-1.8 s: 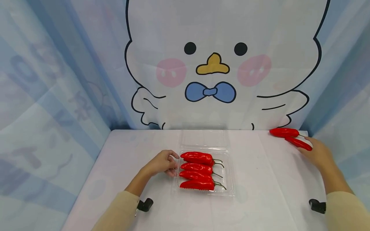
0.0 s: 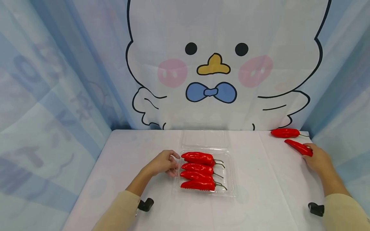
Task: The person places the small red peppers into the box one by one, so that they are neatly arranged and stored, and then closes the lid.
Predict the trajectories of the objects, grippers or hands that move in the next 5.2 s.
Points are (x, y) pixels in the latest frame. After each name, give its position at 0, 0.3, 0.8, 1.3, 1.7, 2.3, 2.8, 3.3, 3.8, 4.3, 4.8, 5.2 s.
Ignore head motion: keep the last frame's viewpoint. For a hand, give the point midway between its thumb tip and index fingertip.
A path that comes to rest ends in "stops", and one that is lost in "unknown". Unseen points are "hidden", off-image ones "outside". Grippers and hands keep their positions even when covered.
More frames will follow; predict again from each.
slender red pepper: (299, 148) (297, 147) (289, 145) (277, 144) (261, 145) (241, 148) (226, 152) (213, 155) (204, 159) (200, 165) stops
right hand: (304, 152) (302, 151) (293, 149) (279, 148) (265, 149) (245, 151) (230, 154) (219, 156) (211, 161) (207, 167) (205, 169) (205, 170)

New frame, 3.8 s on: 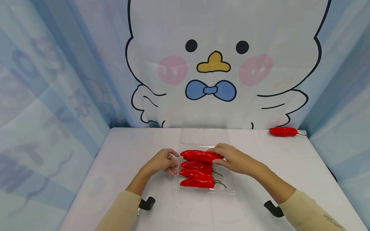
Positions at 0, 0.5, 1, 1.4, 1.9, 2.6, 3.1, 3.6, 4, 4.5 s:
slender red pepper: (204, 157) (199, 164) stops
right hand: (210, 159) (207, 165) (205, 167) (204, 168) (205, 165) (205, 164) (208, 163) (222, 155) (236, 152) (253, 143)

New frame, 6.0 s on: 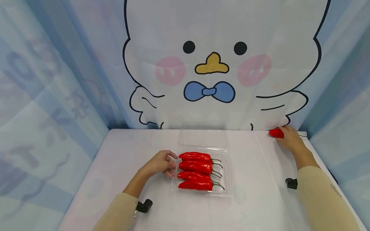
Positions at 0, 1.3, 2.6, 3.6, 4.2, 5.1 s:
plump red pepper: (282, 133) (279, 137) (281, 141) (265, 144) (249, 149) (224, 152)
right hand: (279, 133) (282, 138) (284, 141) (267, 145) (252, 150) (228, 153)

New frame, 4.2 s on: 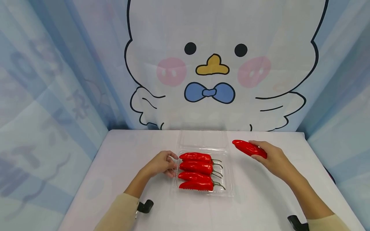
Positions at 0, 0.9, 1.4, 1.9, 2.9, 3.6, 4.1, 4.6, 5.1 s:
plump red pepper: (250, 149) (225, 152) (211, 159) (199, 166) (195, 174) stops
right hand: (252, 150) (228, 153) (214, 160) (204, 166) (197, 173) (198, 174) (198, 173) (206, 166) (216, 154)

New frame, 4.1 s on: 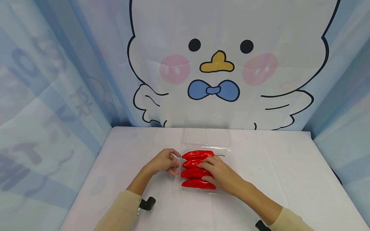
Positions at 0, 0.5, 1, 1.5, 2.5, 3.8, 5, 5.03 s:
slender red pepper: (195, 164) (195, 164) (195, 164) (195, 164) (195, 164) (195, 164) (205, 160) (205, 160)
right hand: (201, 172) (209, 165) (219, 153) (226, 140) (231, 132) (230, 130) (237, 125) (238, 125)

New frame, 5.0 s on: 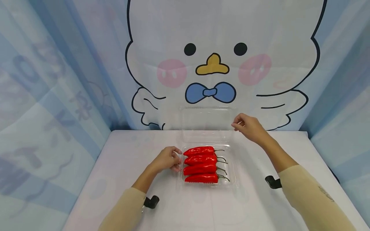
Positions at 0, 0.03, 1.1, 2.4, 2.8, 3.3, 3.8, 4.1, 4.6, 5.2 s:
slender red pepper: (201, 159) (201, 159) (201, 153) stops
plump red pepper: (201, 169) (201, 169) (200, 163) (199, 161) stops
clear plastic box with hinged lid: (206, 164) (206, 164) (207, 158) stops
left hand: (183, 156) (183, 156) (183, 151) (181, 161) (181, 160) (182, 162) (182, 165) stops
right hand: (234, 125) (234, 125) (239, 141) (239, 159) (238, 166) (237, 176) stops

